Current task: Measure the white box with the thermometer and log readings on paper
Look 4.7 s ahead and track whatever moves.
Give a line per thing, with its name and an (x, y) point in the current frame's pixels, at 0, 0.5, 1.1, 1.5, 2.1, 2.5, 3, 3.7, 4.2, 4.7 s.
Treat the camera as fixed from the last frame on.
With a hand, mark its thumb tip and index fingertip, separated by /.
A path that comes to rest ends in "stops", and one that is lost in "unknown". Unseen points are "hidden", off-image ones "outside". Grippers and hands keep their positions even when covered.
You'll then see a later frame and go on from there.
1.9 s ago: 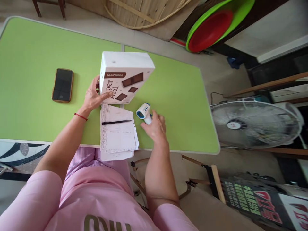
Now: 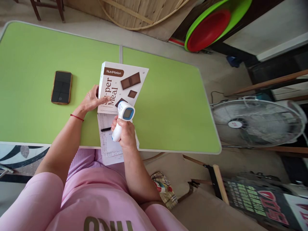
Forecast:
white Super Meal box: (121, 87) (120, 86) (120, 87) (122, 77) (125, 79) stops
white and blue infrared thermometer: (123, 119) (123, 117) (127, 117) (141, 113) (145, 118) stops
black pen: (107, 129) (107, 129) (107, 129) (107, 129) (115, 126) (146, 113) (122, 121) stops
left hand: (112, 98)/(103, 92) (109, 100)/(102, 93) (108, 100)/(104, 93) (109, 98)/(102, 82) (105, 112)/(97, 82) (105, 116)/(97, 85) stops
right hand: (115, 118)/(115, 119) (116, 117)/(115, 117) (119, 120)/(120, 121) (136, 117)/(140, 112) (127, 125)/(124, 120) (132, 115)/(134, 117) (111, 117)/(113, 118) (108, 117)/(111, 119) stops

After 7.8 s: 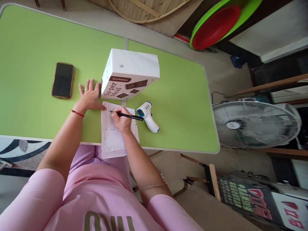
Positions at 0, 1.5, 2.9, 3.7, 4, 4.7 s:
white Super Meal box: (129, 74) hidden (123, 82) (123, 82) (123, 82) (124, 78)
white and blue infrared thermometer: (147, 116) (145, 113) (128, 113) (127, 113) (138, 113) (146, 111)
black pen: (128, 116) (117, 125) stops
right hand: (112, 112)/(115, 115) (142, 122)/(147, 113) (124, 112)/(118, 114) (120, 114)/(119, 119) (128, 116)/(127, 118) (139, 117)/(145, 110)

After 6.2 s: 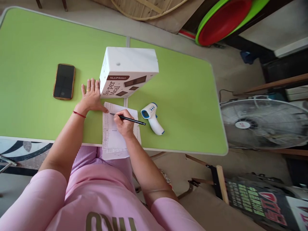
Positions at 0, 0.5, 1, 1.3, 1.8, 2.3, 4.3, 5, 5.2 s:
white Super Meal box: (127, 72) (127, 72) (127, 72) (127, 72) (127, 72) (127, 72) (125, 72) (124, 78) (124, 81)
white and blue infrared thermometer: (152, 118) (152, 118) (152, 118) (152, 118) (152, 118) (152, 118) (152, 118) (151, 113) (132, 117)
black pen: (129, 119) (127, 119) (128, 119) (128, 119) (128, 119) (130, 119) (118, 124) (110, 126) (110, 126)
left hand: (108, 112)/(98, 79) (109, 113)/(98, 79) (110, 113)/(98, 80) (110, 113)/(97, 79) (109, 113)/(97, 79) (109, 113)/(97, 79) (113, 96)/(105, 73) unknown
right hand: (114, 114)/(115, 117) (112, 114)/(115, 117) (113, 114)/(115, 117) (113, 114)/(116, 118) (113, 113)/(116, 117) (116, 113)/(118, 117) (130, 122)/(127, 117) (143, 119)/(139, 115) (125, 122)/(119, 118)

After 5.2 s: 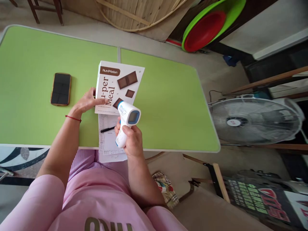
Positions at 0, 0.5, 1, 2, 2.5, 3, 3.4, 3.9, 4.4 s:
white Super Meal box: (118, 87) (117, 89) (118, 90) (117, 90) (119, 79) stops
white and blue infrared thermometer: (126, 121) (122, 118) (121, 119) (125, 120) (145, 115) (147, 118) stops
black pen: (109, 129) (109, 129) (109, 129) (109, 129) (109, 129) (114, 128) hidden (118, 122) (118, 122)
left hand: (108, 101)/(104, 93) (110, 106)/(107, 95) (111, 108)/(109, 97) (109, 107)/(106, 95) (107, 99)/(101, 77) (105, 105)/(97, 79) (104, 117)/(95, 84) stops
right hand: (120, 125)/(116, 122) (116, 119)/(113, 121) (116, 119)/(113, 120) (116, 124)/(114, 126) (139, 119)/(146, 115) (122, 128)/(116, 125) (124, 118)/(125, 120) (109, 120)/(113, 123) (108, 120)/(112, 123)

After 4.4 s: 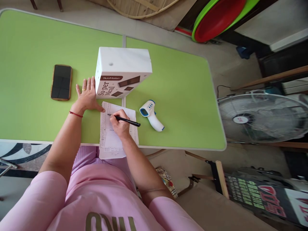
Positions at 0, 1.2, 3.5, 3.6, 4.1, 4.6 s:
white Super Meal box: (121, 72) (121, 72) (120, 72) (120, 72) (120, 77) (123, 87)
white and blue infrared thermometer: (151, 115) (151, 115) (151, 115) (151, 115) (150, 109) (134, 120)
black pen: (125, 119) (126, 119) (118, 124) stops
left hand: (107, 111)/(97, 78) (105, 111)/(96, 78) (109, 95)/(102, 73) (109, 92)/(101, 73) (110, 89)/(104, 82) (113, 101)/(109, 87)
right hand: (110, 115)/(114, 118) (111, 115)/(114, 118) (126, 123)/(121, 120) (128, 122)/(125, 116) (144, 115)/(147, 114) (120, 124)/(118, 122)

